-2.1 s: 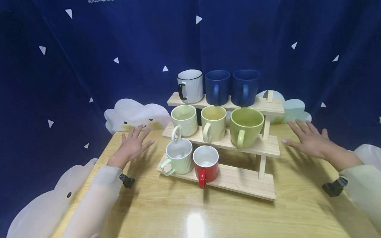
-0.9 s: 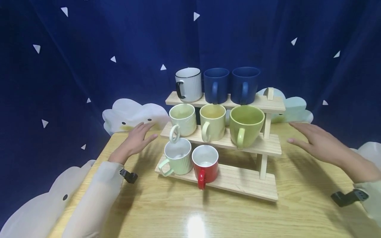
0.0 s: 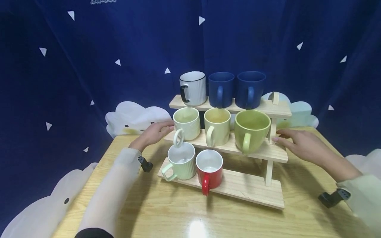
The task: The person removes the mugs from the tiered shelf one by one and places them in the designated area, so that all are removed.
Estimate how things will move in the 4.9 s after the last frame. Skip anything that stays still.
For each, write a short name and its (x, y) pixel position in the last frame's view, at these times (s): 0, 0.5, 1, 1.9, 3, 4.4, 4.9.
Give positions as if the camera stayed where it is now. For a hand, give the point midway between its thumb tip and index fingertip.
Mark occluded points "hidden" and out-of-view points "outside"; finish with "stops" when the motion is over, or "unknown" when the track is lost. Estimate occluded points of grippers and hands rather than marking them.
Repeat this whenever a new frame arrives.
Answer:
left hand: (177, 125) (178, 126) (179, 125) (178, 126) (179, 133) (175, 170) (173, 177)
right hand: (276, 137) (273, 140) (272, 138) (271, 139) (272, 134) (271, 132) (267, 132)

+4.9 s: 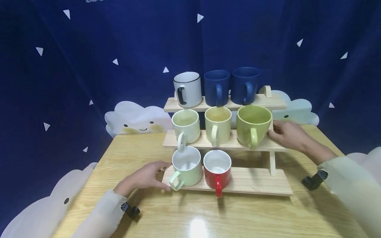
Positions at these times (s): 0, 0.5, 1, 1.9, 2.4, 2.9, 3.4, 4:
wooden tiered shelf: (226, 145) (221, 145) (209, 143) stops
white ribbed mug with black handle: (188, 89) (182, 91) (172, 91) stops
smaller dark blue mug: (217, 88) (210, 89) (199, 89) stops
left hand: (173, 176) (170, 180) (162, 177) stops
right hand: (267, 130) (263, 130) (251, 125) (252, 131) (254, 127) (252, 127) (254, 131) (253, 130)

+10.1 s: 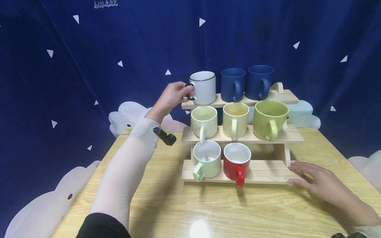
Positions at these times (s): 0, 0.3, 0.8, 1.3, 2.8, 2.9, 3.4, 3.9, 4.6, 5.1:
white ribbed mug with black handle: (203, 88) (203, 88) (195, 86) (173, 86) (128, 128) (127, 130) (120, 137) stops
left hand: (193, 90) (194, 89) (184, 86) (163, 89) (123, 133) (122, 135) (116, 141) stops

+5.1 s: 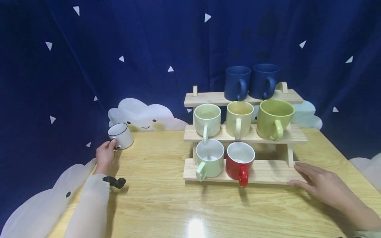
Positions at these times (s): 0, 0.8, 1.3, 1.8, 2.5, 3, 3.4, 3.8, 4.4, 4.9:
left hand: (116, 141) (113, 132) (132, 121) (149, 116) (177, 108) (196, 103) (209, 99) (225, 96) (238, 92) (245, 92)

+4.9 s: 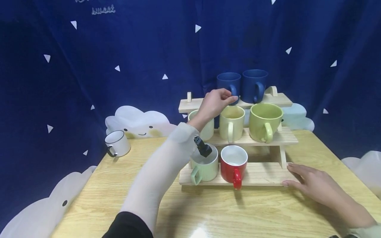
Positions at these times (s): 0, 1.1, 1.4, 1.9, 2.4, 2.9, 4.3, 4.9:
smaller dark blue mug: (229, 87) (225, 87) (225, 88) (220, 89) (212, 88) (202, 88) (181, 84) (168, 90)
left hand: (236, 97) (224, 92) (223, 93) (216, 92) (208, 94) (199, 93) (176, 91) (164, 97)

